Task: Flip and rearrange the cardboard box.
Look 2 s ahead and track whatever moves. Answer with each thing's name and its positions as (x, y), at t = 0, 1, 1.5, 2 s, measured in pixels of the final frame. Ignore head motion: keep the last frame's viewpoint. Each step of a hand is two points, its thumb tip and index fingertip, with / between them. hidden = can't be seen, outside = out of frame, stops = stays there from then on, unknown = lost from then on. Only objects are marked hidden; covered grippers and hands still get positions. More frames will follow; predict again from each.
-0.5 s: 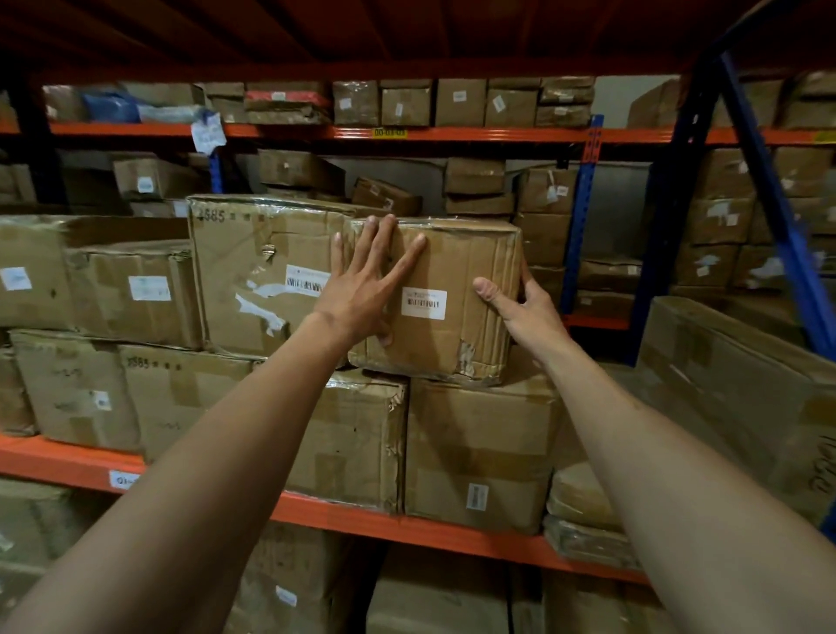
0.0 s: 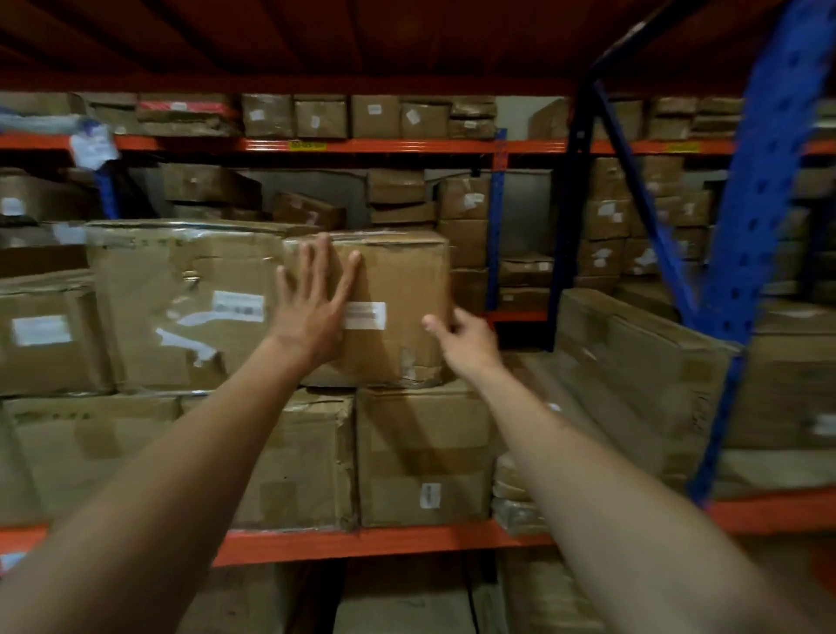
flat cardboard box with handwritten number: (640, 376) (683, 374) (623, 383) (571, 404)
left hand: (347, 343)/(349, 248) (678, 379)/(757, 365) (571, 404)/(589, 353) (524, 453)/(526, 416)
right hand: (426, 311)/(448, 301) (662, 438)/(695, 423) (634, 427)/(640, 387) (612, 455)/(588, 415)

